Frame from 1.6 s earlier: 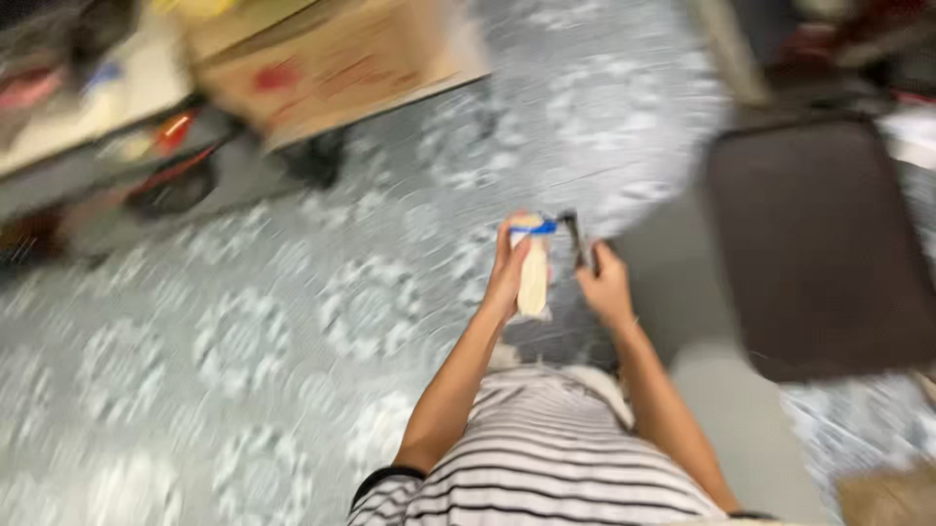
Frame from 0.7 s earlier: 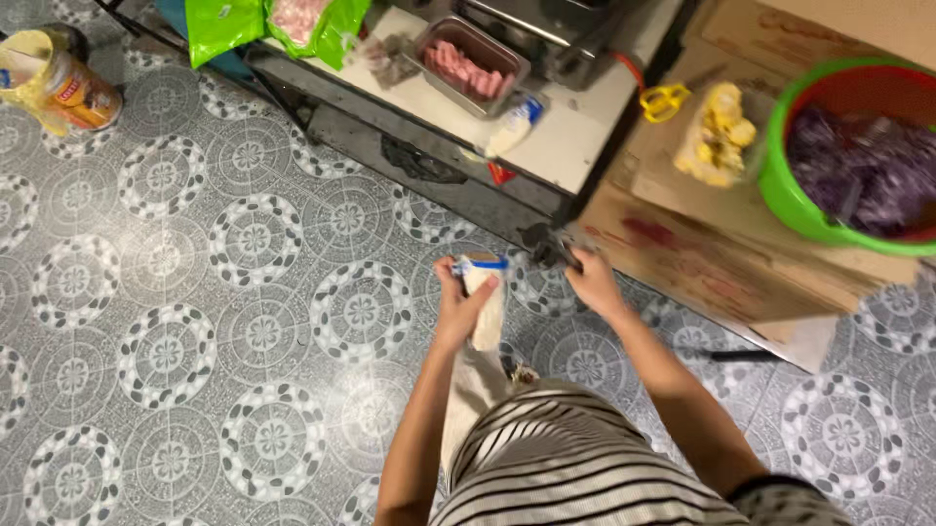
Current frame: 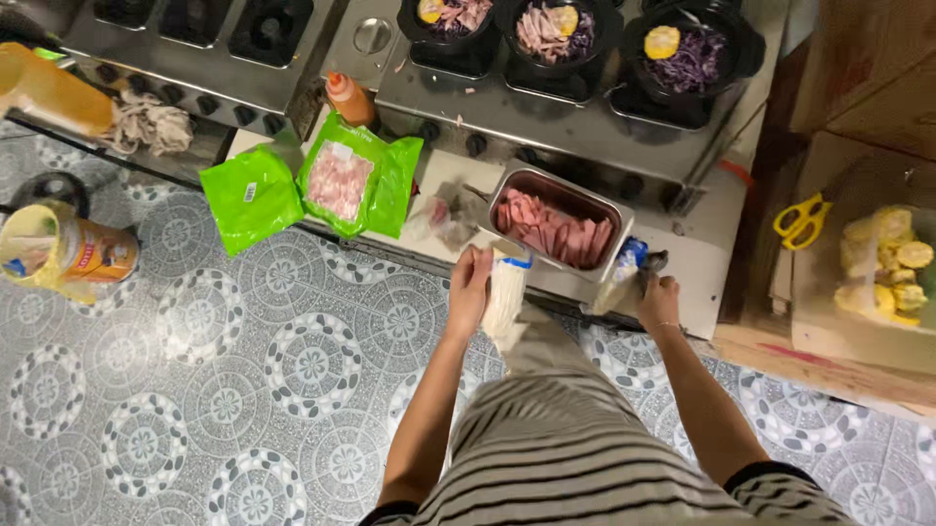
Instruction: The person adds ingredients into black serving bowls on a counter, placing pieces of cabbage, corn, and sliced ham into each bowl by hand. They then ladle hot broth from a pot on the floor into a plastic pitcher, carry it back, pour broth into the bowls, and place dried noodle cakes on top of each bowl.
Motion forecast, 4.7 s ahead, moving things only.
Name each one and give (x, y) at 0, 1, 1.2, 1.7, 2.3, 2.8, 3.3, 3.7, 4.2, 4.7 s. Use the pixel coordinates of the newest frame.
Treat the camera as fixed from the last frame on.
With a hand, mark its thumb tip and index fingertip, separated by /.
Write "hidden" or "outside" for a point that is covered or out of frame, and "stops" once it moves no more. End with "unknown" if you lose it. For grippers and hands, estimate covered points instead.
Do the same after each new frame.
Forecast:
enoki mushroom packet with blue band: (506, 295) (475, 178) (480, 185) (499, 201) (494, 179) (468, 157) (467, 152) (489, 135) (513, 102) (507, 103)
metal pot gripper: (652, 272) (683, 331) stops
bunch of white enoki mushrooms: hidden hidden hidden hidden hidden hidden hidden (504, 93) (533, 59) (588, 3)
left hand: (486, 258)/(483, 274) (465, 182)/(485, 145) (464, 184)/(491, 144) (489, 201)/(504, 178) (466, 177)/(478, 148) (486, 179)/(480, 155) (484, 175)/(475, 152) (503, 158)/(506, 135) (525, 113)/(527, 93) (515, 113)/(518, 102)
right hand: (646, 286)/(649, 262) (505, 166)/(494, 157) (517, 170)/(511, 167) (558, 175)/(547, 177) (532, 186)/(513, 193) (502, 155)/(514, 128) (473, 144)/(490, 126) (504, 129)/(515, 117) (533, 87)/(539, 85) outside/(627, 2)

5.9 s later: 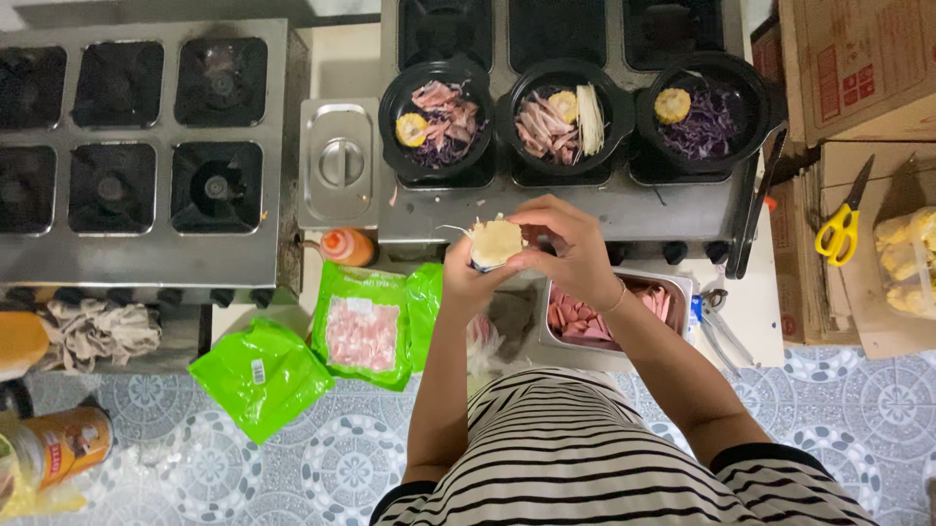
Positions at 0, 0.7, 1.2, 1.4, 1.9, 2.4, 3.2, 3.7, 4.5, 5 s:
enoki mushroom packet with blue band: (494, 244) (402, 220) (363, 120) (335, 147) (353, 187) (475, 225) (716, 154) (604, 121) (703, 150) (712, 114)
bunch of white enoki mushrooms: hidden (458, 215) (416, 127) (429, 120) (436, 145) (404, 110) stops
bunch of white enoki mushrooms: hidden hidden hidden hidden hidden hidden (693, 171) (625, 140) (651, 103) (651, 103)
left hand: (520, 262)/(509, 234) (470, 246)/(452, 222) (424, 178)/(404, 162) (399, 195)/(371, 182) (415, 222)/(393, 206) (508, 253)/(501, 230) (651, 212)/(637, 181) (576, 176)/(555, 158) (640, 219)/(642, 188) (650, 192)/(642, 162)
right hand: (511, 261)/(511, 221) (456, 226)/(460, 209) (439, 118)/(436, 111) (461, 93)/(462, 87) (471, 158)/(453, 147) (496, 248)/(500, 224) (707, 167)/(714, 157) (651, 111)/(649, 106) (655, 193)/(663, 178) (674, 146)/(675, 146)

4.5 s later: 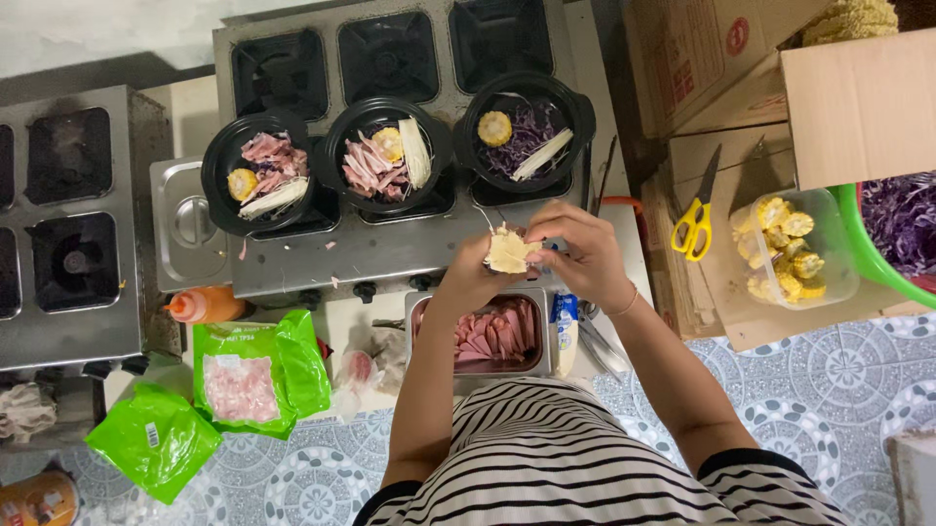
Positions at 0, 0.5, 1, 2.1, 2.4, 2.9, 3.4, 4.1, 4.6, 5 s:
enoki mushroom packet with blue band: (507, 253) (522, 209) (509, 175) (414, 260) (374, 284) (350, 241) (341, 254) stops
bunch of white enoki mushrooms: (414, 152) (414, 152) (414, 152) (414, 152) (387, 124) (400, 131) (406, 130) (433, 142) (409, 132) (409, 132)
bunch of white enoki mushrooms: hidden (552, 206) (549, 177) (546, 148) stops
left hand: (530, 273)/(527, 242) (540, 242)/(529, 212) (526, 218)/(519, 192) (452, 274)/(444, 260) (424, 294)/(415, 278) (397, 249)/(385, 220) (431, 138)/(426, 133) (354, 144)/(357, 140) (391, 179)/(389, 187) (497, 192)/(490, 196)
right hand: (526, 257)/(531, 241) (548, 199)/(550, 199) (570, 157)/(565, 161) (440, 151)/(436, 149) (419, 144)/(417, 135) (452, 143)/(443, 121) (440, 143)/(436, 127) (453, 127)/(456, 113) (446, 179)/(425, 156) (506, 217)/(503, 198)

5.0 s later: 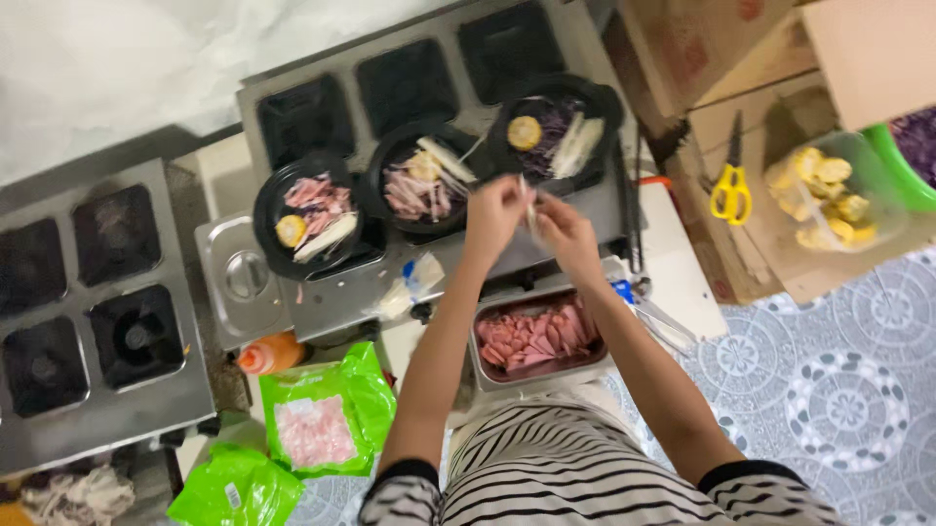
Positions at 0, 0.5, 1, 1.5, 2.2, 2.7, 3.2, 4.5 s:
left hand: (532, 193)/(525, 199) (554, 131)/(542, 118) (414, 172)/(394, 169) (427, 139)/(423, 150) (533, 132)/(526, 136) (411, 153)/(396, 162) (428, 167)/(420, 158) (485, 347)/(473, 329)
right hand: (542, 216)/(534, 199) (619, 297)/(610, 287) (554, 249)/(543, 244) (575, 249)/(563, 246) (583, 165)/(574, 155) (557, 166)/(550, 152) (573, 165)/(564, 148) (589, 234)/(590, 233)

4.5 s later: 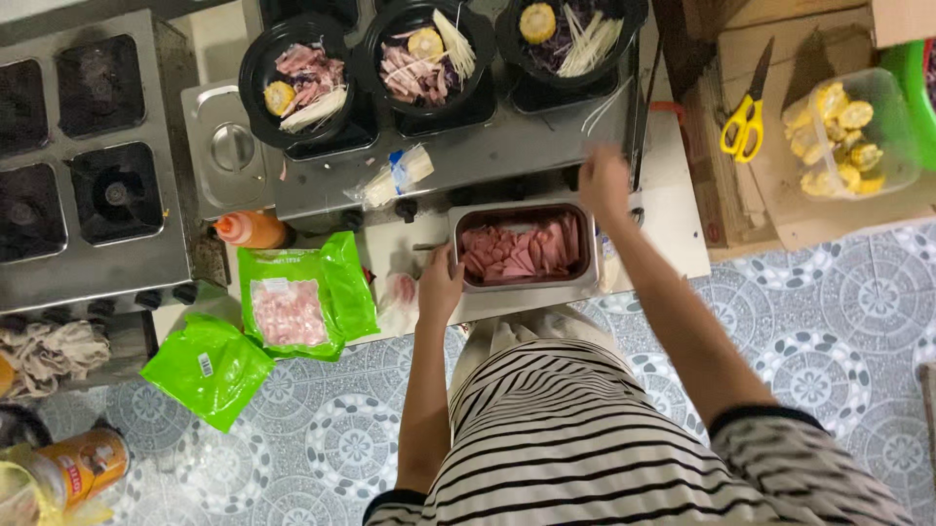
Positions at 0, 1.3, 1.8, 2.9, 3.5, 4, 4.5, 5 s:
handful of pink ham slices: hidden hidden hidden (517, 219) (364, 111) (328, 52) (331, 56) (337, 65)
left hand: (461, 265)/(451, 246) (467, 255)/(460, 246) (454, 266)/(448, 254) (481, 224)/(494, 216) (350, 136)/(355, 123) (299, 62)/(306, 56) (311, 80)/(315, 67) (328, 60)/(327, 47)
right hand: (584, 160)/(586, 160) (498, 274)/(492, 223) (477, 262)/(474, 228) (537, 208)/(533, 203) (376, 80)/(362, 96) (337, 29)/(332, 39) (338, 31)/(339, 43) (337, 41)/(340, 44)

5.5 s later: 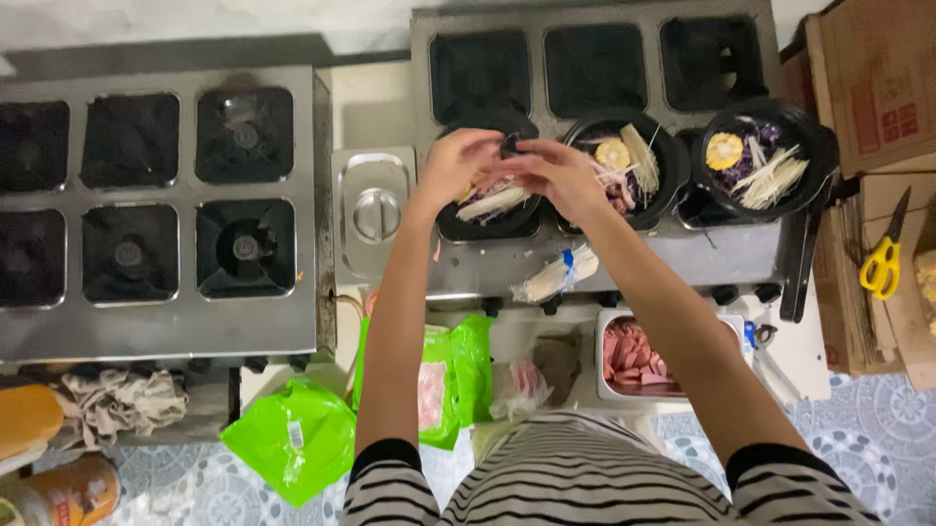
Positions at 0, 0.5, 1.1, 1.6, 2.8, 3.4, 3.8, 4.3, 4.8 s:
handful of pink ham slices: (506, 165) (505, 163) (508, 157) (502, 149) (613, 207) (624, 180) (626, 159) (625, 186) (625, 186)
left hand: (490, 149)/(494, 135) (487, 161)/(486, 154) (498, 165)/(495, 159) (497, 157)/(490, 147) (512, 173)/(519, 156) (597, 166)/(595, 162) (565, 151)/(572, 146) (540, 340)/(547, 338) (591, 349)/(595, 342)
right hand: (530, 158)/(520, 147) (521, 167)/(514, 148) (504, 151)/(505, 161) (499, 142)/(504, 150) (613, 189)/(605, 189) (628, 160)/(621, 157) (639, 162)/(635, 152) (663, 316)/(665, 312) (624, 356)/(619, 343)

